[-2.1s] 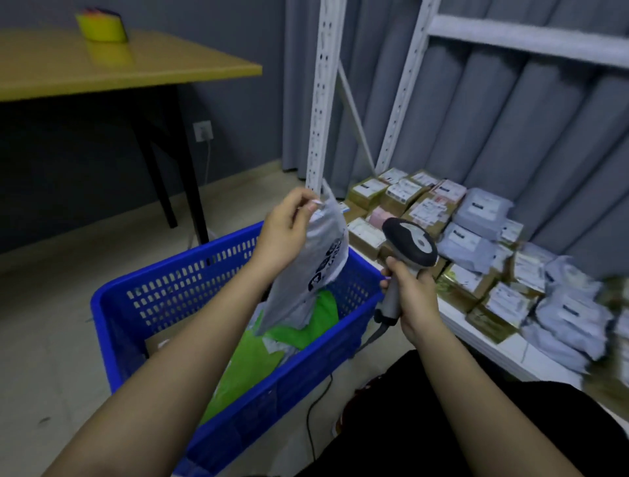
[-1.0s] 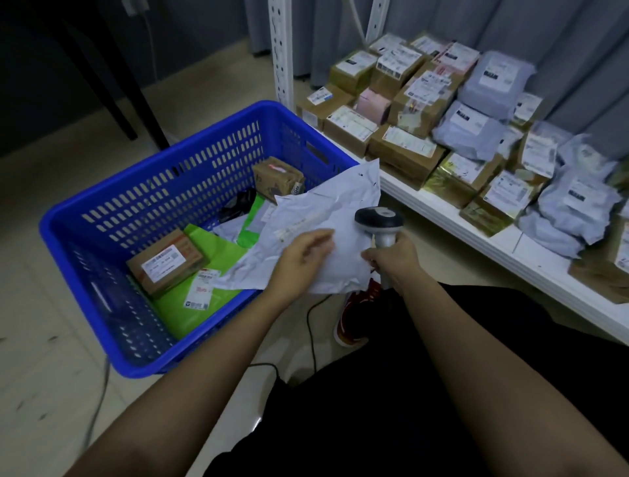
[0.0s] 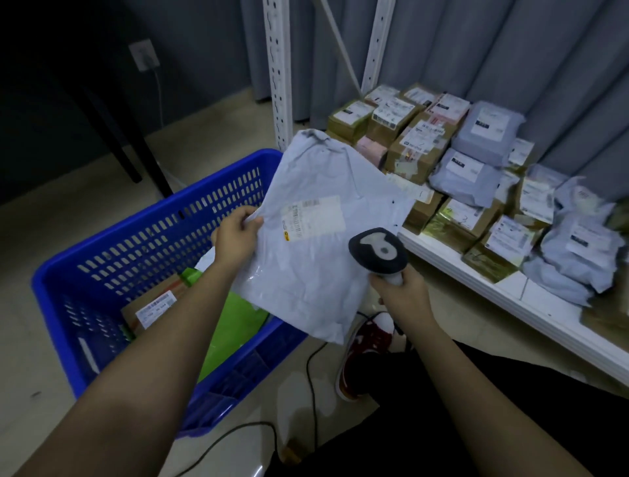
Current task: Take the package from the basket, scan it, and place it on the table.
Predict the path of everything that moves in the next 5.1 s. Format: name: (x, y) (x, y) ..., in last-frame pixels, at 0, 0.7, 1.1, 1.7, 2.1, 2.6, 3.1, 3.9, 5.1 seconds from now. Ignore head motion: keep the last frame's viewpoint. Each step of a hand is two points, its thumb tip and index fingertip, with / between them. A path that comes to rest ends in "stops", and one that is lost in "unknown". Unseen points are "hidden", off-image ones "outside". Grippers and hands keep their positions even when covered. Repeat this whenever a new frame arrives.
handheld barcode scanner: (383, 264) (407, 222) (418, 215) outside outside outside outside outside (340, 148)
large pale grey mailer bag: (319, 234) (319, 190) (325, 181) (627, 119) outside outside outside outside hidden
left hand: (261, 216)/(264, 217) (254, 170)/(259, 168) (262, 162)/(267, 160) (540, 105)/(551, 101) outside outside outside outside (295, 200)/(311, 168)
right hand: (370, 275)/(376, 270) (375, 226)/(383, 228) (386, 219)/(394, 223) outside outside outside outside outside (325, 168)/(327, 161)

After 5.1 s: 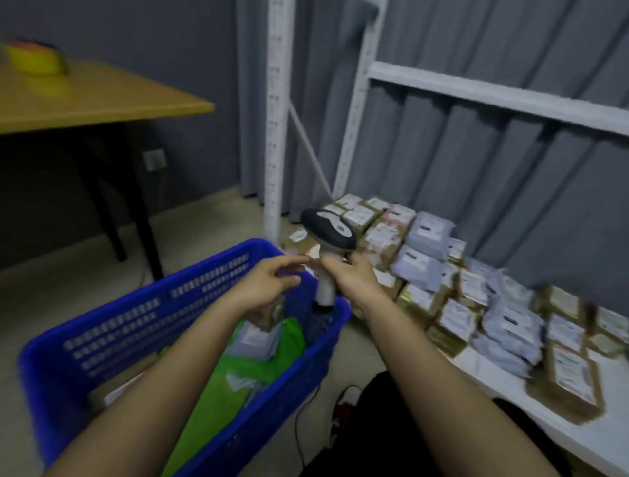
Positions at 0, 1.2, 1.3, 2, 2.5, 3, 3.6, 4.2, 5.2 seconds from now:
handheld barcode scanner: (329, 248) (299, 269) (299, 269) (334, 262) (452, 232) (548, 256) (569, 275) outside outside
small cardboard box marked 1-2: (267, 312) (262, 290) (261, 290) (275, 277) (396, 226) (461, 235) (444, 224) (554, 259) outside
left hand: (295, 282)/(307, 260) (283, 306)/(274, 292) (282, 304)/(265, 293) (268, 287)/(257, 284) (382, 252)/(366, 224) (433, 249)/(410, 215) (417, 236)/(393, 206) (509, 266)/(481, 239) outside/(623, 360)
right hand: (318, 261)/(321, 257) (294, 274)/(295, 267) (294, 275)/(295, 267) (327, 267)/(330, 261) (417, 232)/(436, 229) (526, 253)/(526, 253) (521, 273)/(534, 284) (610, 311)/(614, 317) outside

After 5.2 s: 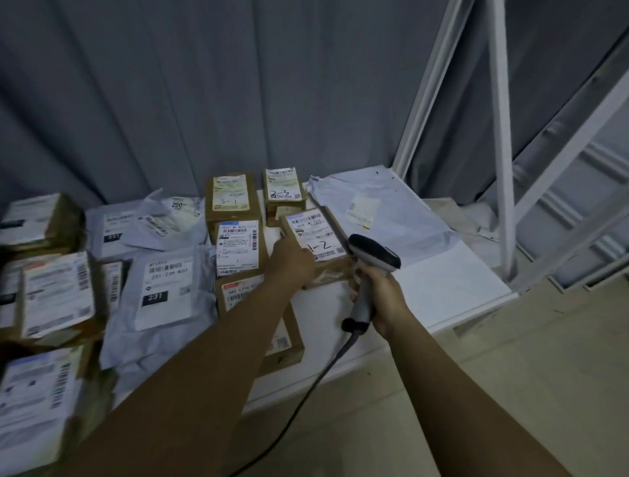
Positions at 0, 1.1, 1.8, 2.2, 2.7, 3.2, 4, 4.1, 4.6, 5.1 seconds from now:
small cardboard box marked 1-2: (317, 243) (296, 235) stops

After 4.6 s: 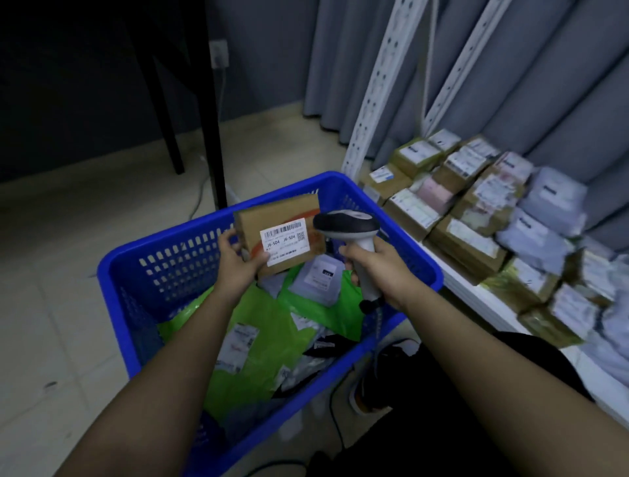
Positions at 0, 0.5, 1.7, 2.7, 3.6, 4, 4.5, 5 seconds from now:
handheld barcode scanner: (355, 242) (434, 221) (609, 198) outside outside outside (414, 247) (390, 249)
flat cardboard box with orange stripe: (281, 235) (321, 182) (479, 155) outside outside outside stops
left hand: (268, 255)/(239, 233) (298, 200)/(263, 168) (431, 178)/(395, 136) outside outside outside (334, 275)/(335, 272) (316, 299)/(303, 293)
right hand: (340, 248)/(346, 250) (399, 231)/(420, 244) (576, 192)/(576, 202) outside outside outside (398, 253)/(406, 237) (381, 251)/(381, 247)

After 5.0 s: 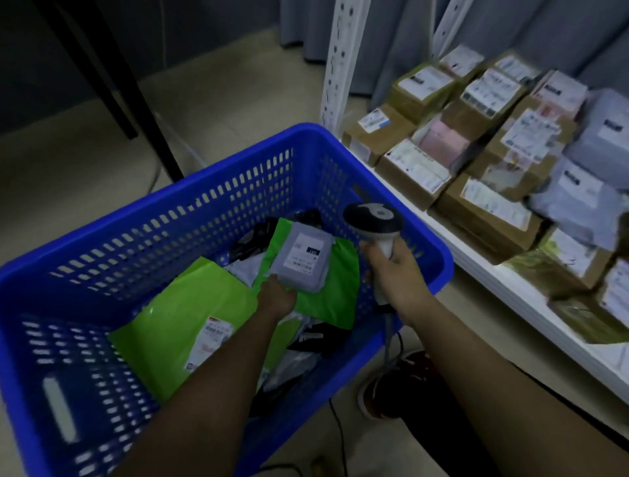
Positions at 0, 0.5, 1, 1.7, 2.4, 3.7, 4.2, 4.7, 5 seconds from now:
handheld barcode scanner: (376, 239) (355, 224) (388, 235) (398, 223) (457, 223) outside outside outside outside
small grey mailer pouch: (302, 257) (307, 257) (326, 268) (336, 261) (339, 217) outside outside outside outside
left hand: (293, 292)/(279, 282) (302, 281)/(272, 273) (303, 283)/(307, 285) (342, 278)/(334, 282) (322, 232)/(315, 228) unknown
right hand: (365, 242)/(365, 236) (344, 228)/(349, 234) (376, 235)/(380, 239) (387, 222)/(390, 227) (437, 225)/(443, 229) outside outside outside outside

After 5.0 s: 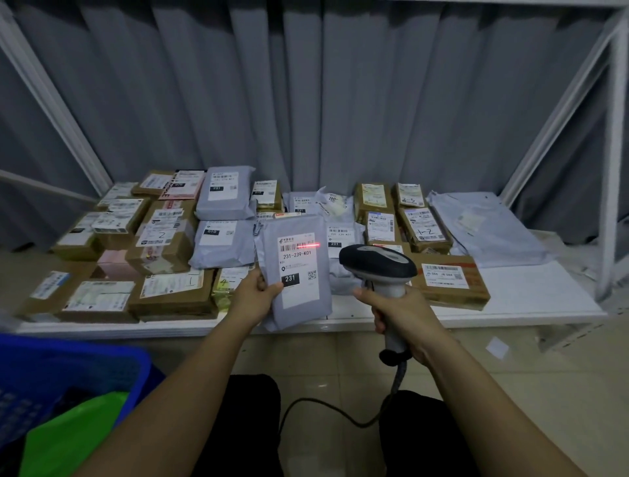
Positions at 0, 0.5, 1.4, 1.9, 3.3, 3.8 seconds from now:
handheld barcode scanner: (384, 282) (452, 280) (399, 263) (348, 256) (8, 396) (31, 367)
small grey mailer pouch: (296, 270) (341, 266) (341, 216) (321, 235) hidden hidden
bright green mailer bag: (71, 435) (71, 435) (71, 435) (71, 435) (79, 462) (52, 452)
left hand: (282, 283)/(277, 273) (316, 273)/(316, 270) (317, 214)/(308, 212) (273, 239)/(275, 239) outside outside
right hand: (355, 290)/(367, 299) (422, 279)/(433, 289) (381, 267)/(389, 270) (335, 260)/(339, 266) outside/(8, 403) (6, 382)/(26, 373)

